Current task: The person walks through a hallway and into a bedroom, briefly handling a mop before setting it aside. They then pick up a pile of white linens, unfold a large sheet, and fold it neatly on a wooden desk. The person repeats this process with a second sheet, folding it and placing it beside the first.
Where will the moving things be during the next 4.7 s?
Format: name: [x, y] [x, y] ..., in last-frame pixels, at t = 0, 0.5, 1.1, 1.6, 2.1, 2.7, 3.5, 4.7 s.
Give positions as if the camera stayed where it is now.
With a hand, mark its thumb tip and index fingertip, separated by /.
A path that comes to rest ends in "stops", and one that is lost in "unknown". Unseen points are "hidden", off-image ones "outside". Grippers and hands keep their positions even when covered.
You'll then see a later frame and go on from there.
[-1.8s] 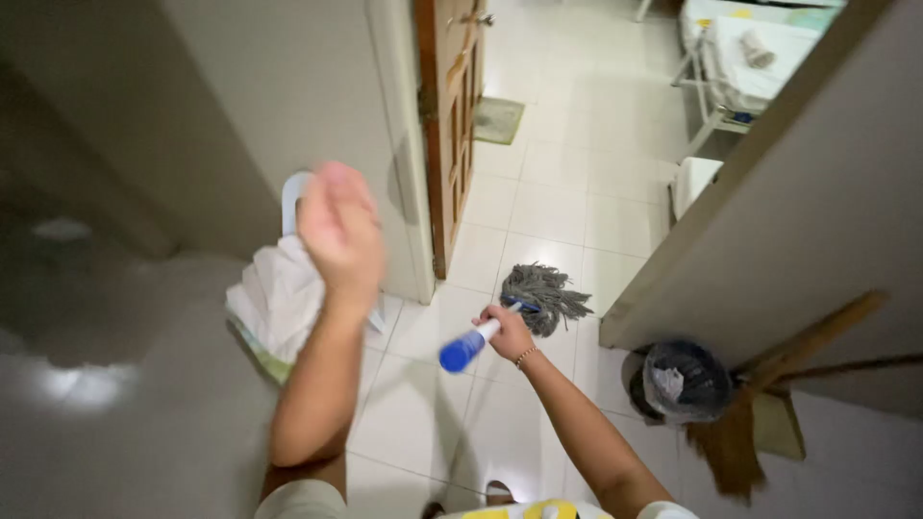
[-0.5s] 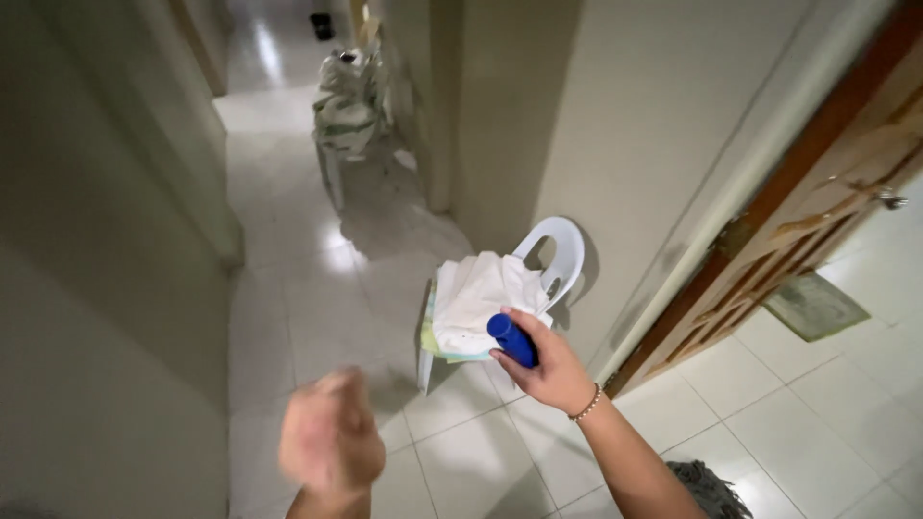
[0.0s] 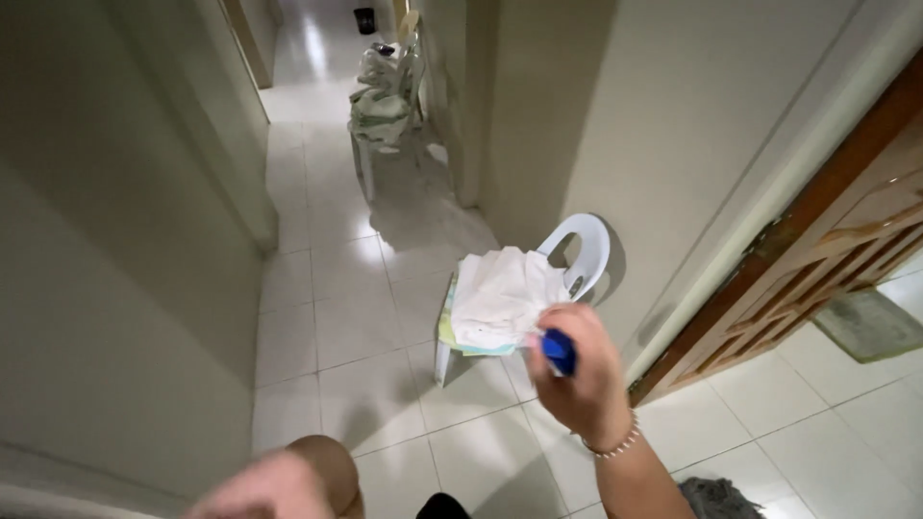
grey string mop with white and blue handle: [560, 353] [557, 349] [541, 357] [546, 337] [587, 345] [646, 317] [619, 347] [632, 331]
right hand: [528, 342]/[550, 320] [543, 340]/[595, 307] [517, 349]/[565, 287] [514, 339]/[558, 274] [555, 328]/[573, 328] [689, 211]/[697, 226] [733, 329]/[732, 340] [716, 326]/[717, 341]

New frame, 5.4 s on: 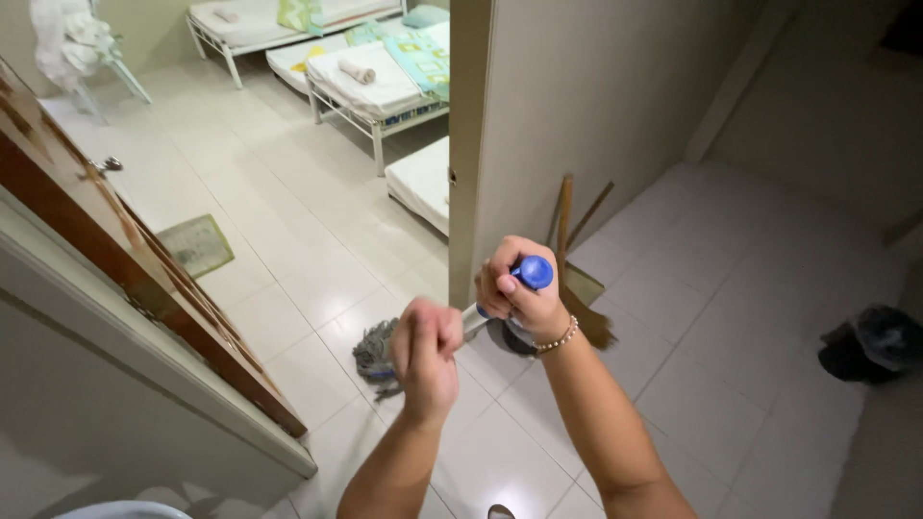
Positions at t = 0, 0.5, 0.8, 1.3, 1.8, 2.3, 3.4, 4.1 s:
grey string mop with white and blue handle: [472, 320] [466, 248] [491, 264] [467, 261] [510, 411] outside outside outside
left hand: [409, 317]/[429, 339] [454, 274]/[433, 262] [491, 305]/[460, 265] [456, 295]/[451, 284] [462, 452]/[470, 437] outside outside outside
right hand: [504, 279]/[507, 281] [522, 141]/[513, 150] [529, 170]/[537, 174] [462, 225]/[460, 227] [509, 373]/[503, 392] outside outside outside

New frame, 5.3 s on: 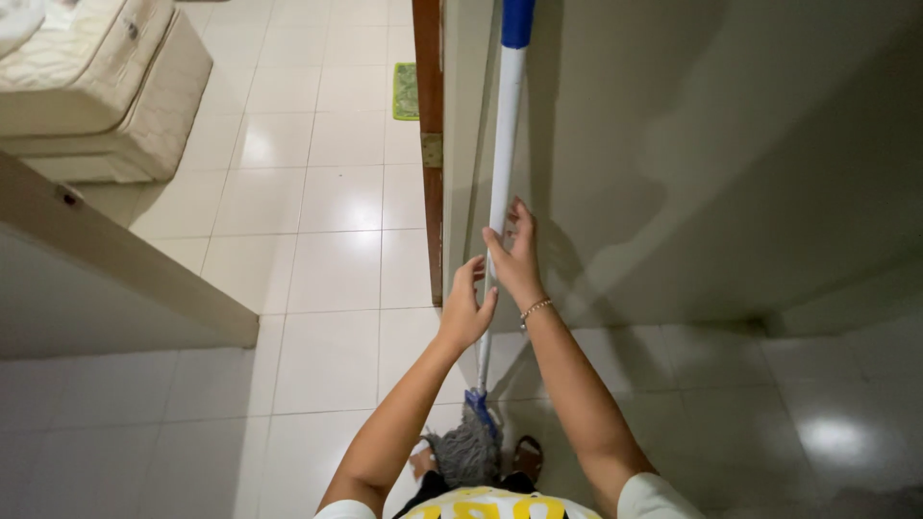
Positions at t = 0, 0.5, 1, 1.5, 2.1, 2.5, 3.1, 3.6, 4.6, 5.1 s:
grey string mop with white and blue handle: [492, 259] [532, 229] [532, 229] [532, 229] hidden hidden hidden hidden hidden hidden
left hand: [494, 289]/[479, 255] [517, 290]/[525, 280] [443, 449]/[441, 462] [327, 410]/[318, 417] [48, 393]/[38, 490] outside outside outside unknown
right hand: [489, 229]/[518, 199] [553, 328]/[552, 327] outside [202, 424]/[200, 461] outside outside outside outside unknown

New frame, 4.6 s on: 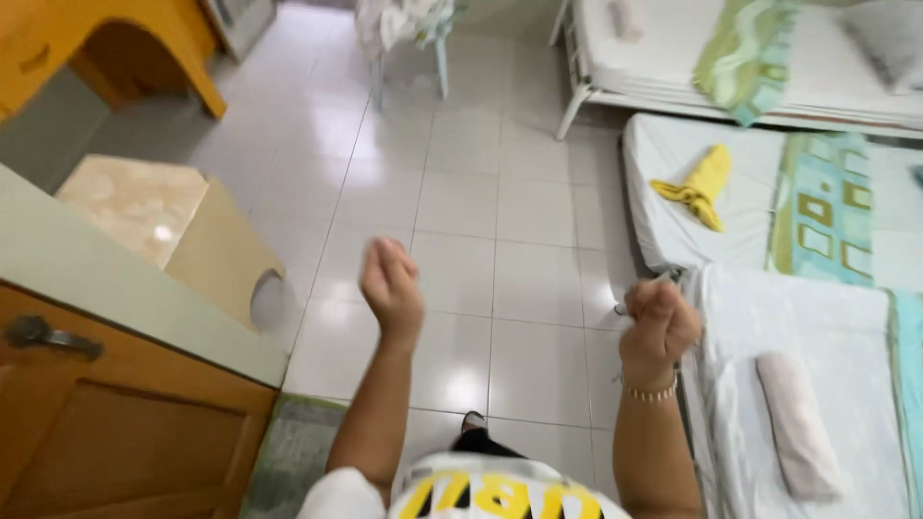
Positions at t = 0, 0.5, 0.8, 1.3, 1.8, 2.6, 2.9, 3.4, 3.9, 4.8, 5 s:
left hand: [389, 242]/[407, 266] [416, 62]/[421, 81] outside outside outside outside outside outside outside outside outside
right hand: [677, 297]/[649, 315] [651, 83]/[623, 105] outside/[623, 11] outside outside outside outside outside outside outside outside

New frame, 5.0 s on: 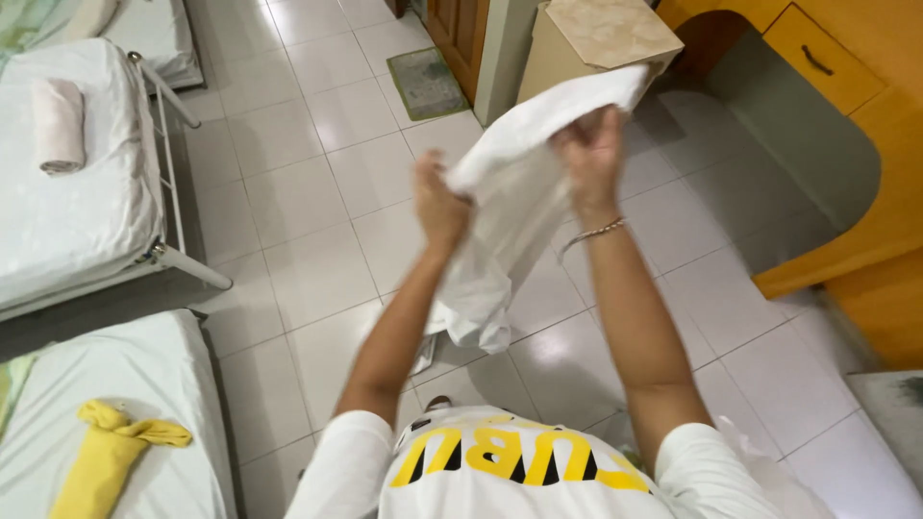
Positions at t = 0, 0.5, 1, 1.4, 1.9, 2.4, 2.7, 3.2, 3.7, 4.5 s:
white fitted sheet: [508, 209] [517, 190] [496, 175] [499, 245] [524, 286] [545, 283] [526, 241] [508, 231] [516, 276] [469, 326]
left hand: [455, 191]/[435, 150] [272, 82]/[276, 69] [218, 59]/[212, 66] [529, 137]/[554, 78] [550, 190]/[563, 194] [486, 192]/[487, 188] [464, 85]/[459, 89] [403, 89]/[410, 98] [481, 237]/[482, 231] [526, 258]/[535, 249]
right hand: [569, 130]/[586, 96] [734, 80]/[784, 56] [724, 72]/[813, 40] [640, 77]/[605, 62] [605, 165]/[590, 173] [691, 224]/[671, 225] [673, 232]/[655, 230] [660, 185]/[651, 179] [680, 111]/[667, 134] [517, 248]/[506, 247]

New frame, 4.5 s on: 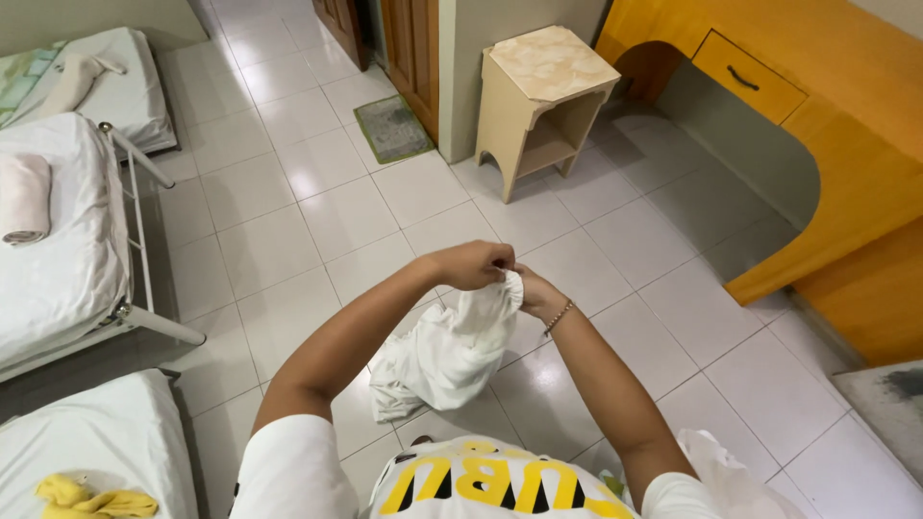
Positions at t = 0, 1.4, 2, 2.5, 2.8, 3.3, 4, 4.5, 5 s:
white fitted sheet: [450, 346] [487, 243] [428, 233] [433, 241] [440, 295] [461, 313] [423, 269] [404, 278] [399, 295]
left hand: [499, 275]/[508, 266] [303, 102]/[285, 120] [76, 166]/[63, 173] [128, 185]/[115, 180] [238, 181]/[208, 152] [486, 205]/[487, 193] [168, 171]/[166, 170] [167, 189]/[177, 194] [127, 209]/[137, 209]
right hand: [492, 268]/[482, 268] [642, 224]/[659, 203] [713, 217]/[733, 203] [734, 166]/[715, 165] [602, 167]/[601, 171] [531, 219]/[537, 208] [633, 265]/[644, 243] [636, 220]/[630, 208] [657, 216]/[652, 201]

